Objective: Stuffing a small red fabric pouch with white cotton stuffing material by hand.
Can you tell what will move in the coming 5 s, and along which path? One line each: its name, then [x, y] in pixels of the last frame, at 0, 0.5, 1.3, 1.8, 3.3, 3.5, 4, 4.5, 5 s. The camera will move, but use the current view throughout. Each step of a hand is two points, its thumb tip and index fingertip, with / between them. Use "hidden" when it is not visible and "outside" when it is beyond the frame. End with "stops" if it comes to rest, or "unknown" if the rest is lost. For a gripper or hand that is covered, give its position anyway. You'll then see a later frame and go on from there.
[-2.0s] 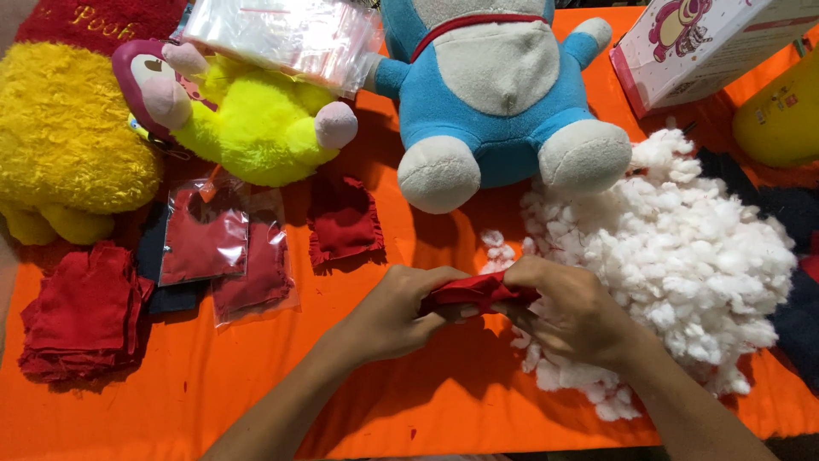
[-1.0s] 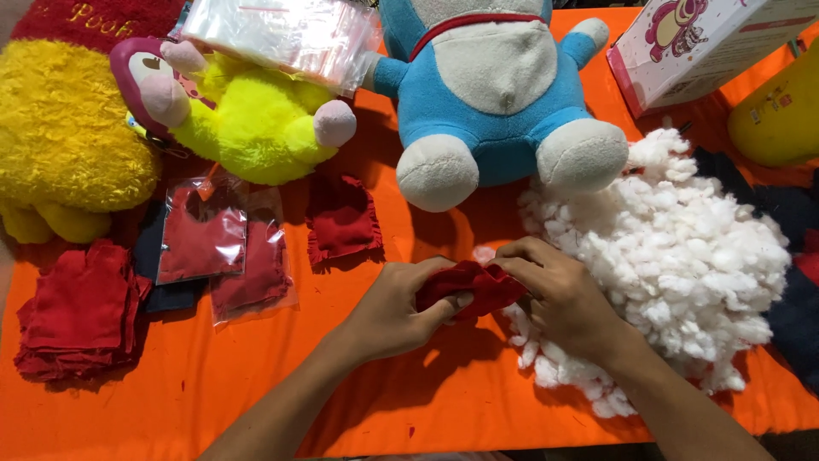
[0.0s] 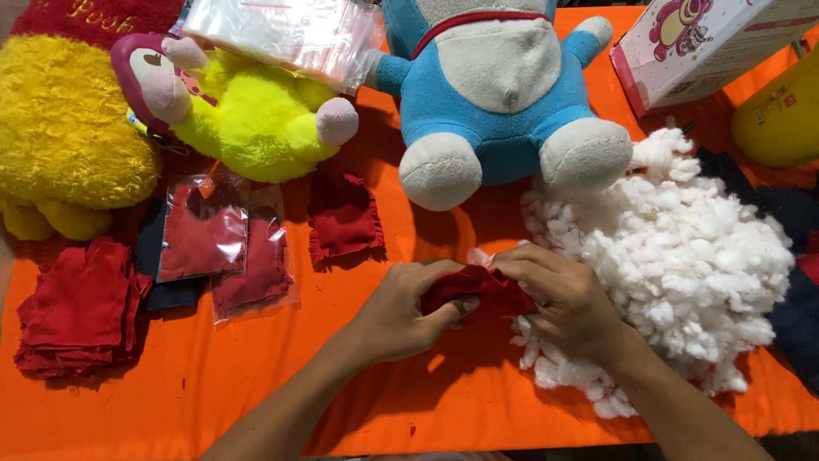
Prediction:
right hand: [488, 297]/[481, 273] [494, 284]/[485, 273] [518, 263]/[502, 247] [522, 250]/[516, 232] [522, 252]/[501, 246] [514, 261]/[494, 261] [522, 258]/[507, 245] [506, 271]/[502, 266] [504, 284]/[503, 274]

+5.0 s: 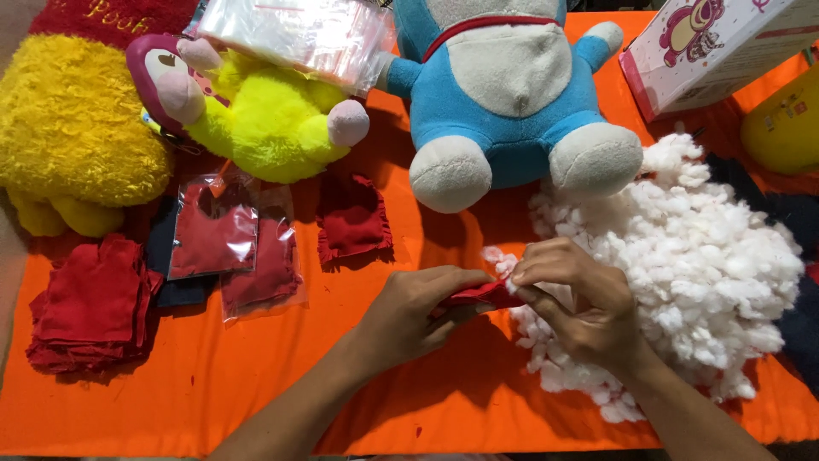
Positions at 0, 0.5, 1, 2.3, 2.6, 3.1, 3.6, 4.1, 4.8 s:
red fabric pouch: [482, 296] [477, 292] [481, 284] [490, 292] [489, 294] [490, 292] [492, 291] [495, 298] [500, 300]
right hand: [514, 288]/[513, 278] [512, 285]/[505, 280] [511, 292]/[506, 293] [498, 312]/[502, 292] [503, 304]/[507, 297] [507, 304]/[508, 303] [508, 312]/[512, 299] [504, 325]/[520, 326] [501, 317]/[515, 322]

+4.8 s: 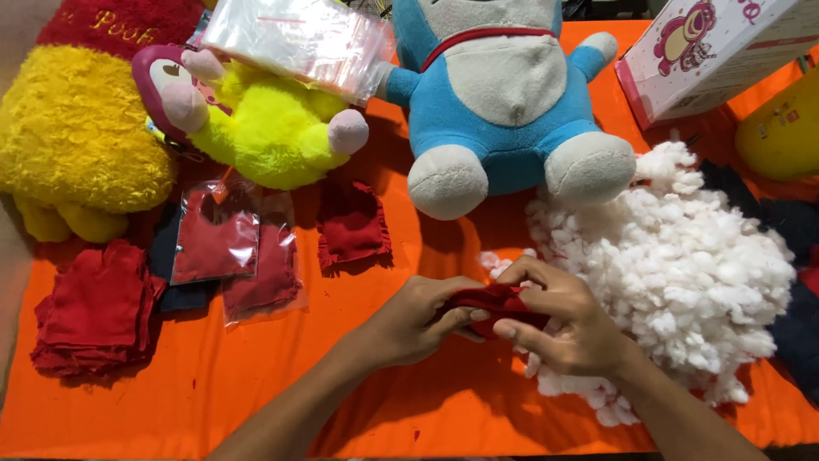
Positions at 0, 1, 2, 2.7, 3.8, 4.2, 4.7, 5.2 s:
red fabric pouch: [494, 307] [481, 306] [476, 291] [475, 294] [469, 301] [471, 300] [476, 296] [477, 296]
left hand: [477, 306]/[500, 298] [467, 305]/[490, 290] [458, 288]/[477, 277] [472, 298]/[480, 277] [470, 302]/[479, 283] [474, 305]/[487, 290] [476, 308]/[490, 283] [477, 315]/[488, 290]
right hand: [494, 324]/[509, 329] [485, 322]/[511, 329] [506, 289]/[500, 264] [514, 276]/[505, 269] [501, 315]/[501, 297] [501, 303]/[492, 302] [493, 302]/[491, 290] [503, 301]/[499, 296]

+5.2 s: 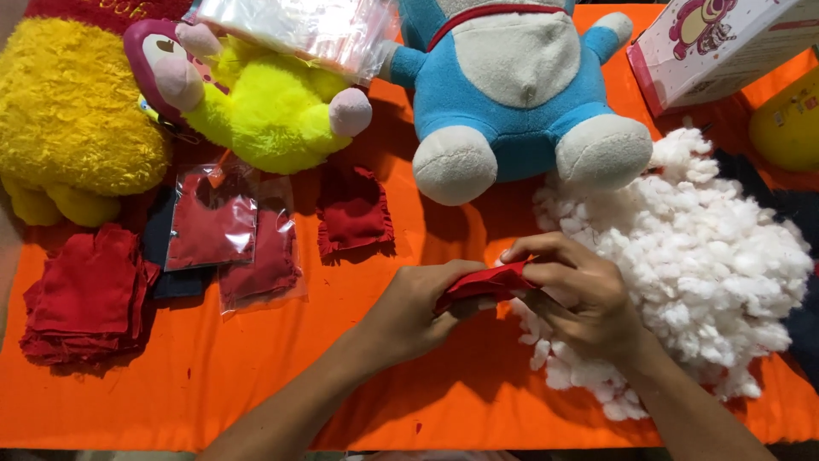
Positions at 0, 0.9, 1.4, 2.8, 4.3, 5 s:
red fabric pouch: [485, 283] [496, 291] [492, 283] [499, 286] [510, 275] [498, 279]
left hand: [484, 302]/[496, 277] [493, 310]/[500, 293] [480, 292]/[487, 286] [480, 298]/[496, 283] [478, 280]/[497, 253] [489, 283]/[502, 255]
right hand: [512, 288]/[508, 283] [508, 309]/[507, 302] [502, 298]/[513, 282] [506, 296]/[523, 284] [497, 289]/[498, 277] [500, 298]/[504, 285]

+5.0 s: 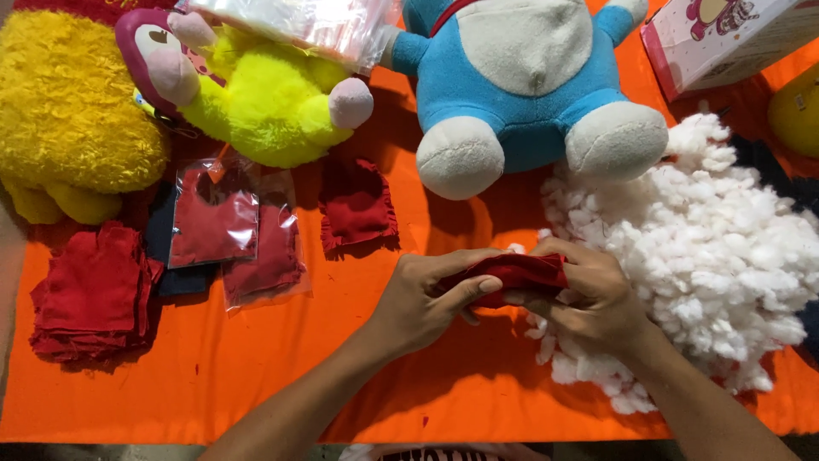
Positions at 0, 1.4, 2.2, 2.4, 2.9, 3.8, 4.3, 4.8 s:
left hand: [497, 281]/[510, 252] [486, 292]/[506, 266] [477, 293]/[503, 269] [476, 290]/[504, 264] [492, 297]/[505, 267] [489, 293]/[505, 273] [481, 281]/[499, 266] [499, 290]/[501, 301]
right hand: [507, 295]/[511, 281] [500, 292]/[505, 287] [501, 296]/[522, 298] [509, 300]/[525, 280] [514, 308]/[506, 285] [504, 328]/[502, 316] [582, 311]/[572, 310] outside

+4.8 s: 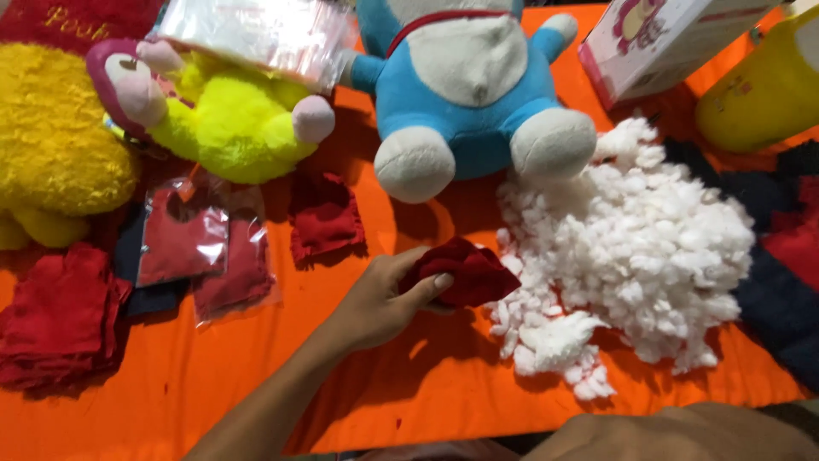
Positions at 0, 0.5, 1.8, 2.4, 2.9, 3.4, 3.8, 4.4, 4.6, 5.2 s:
red fabric pouch: [463, 273] [437, 247] [449, 273] stops
left hand: [457, 276]/[460, 288] [425, 246]/[429, 248] [443, 261]/[441, 262] [450, 272]/[446, 246] [451, 274]/[452, 252] [454, 276]/[449, 257] [450, 287]/[460, 251] [447, 281]/[457, 256] [451, 293]/[457, 258] [454, 285]/[456, 252]
right hand: outside [526, 233]/[486, 221] [486, 230]/[485, 216] [476, 256]/[479, 223] [469, 291]/[460, 257] [475, 270]/[477, 246] [472, 279]/[454, 270] [461, 285]/[469, 288] [471, 283]/[465, 276] [479, 280]/[479, 278]

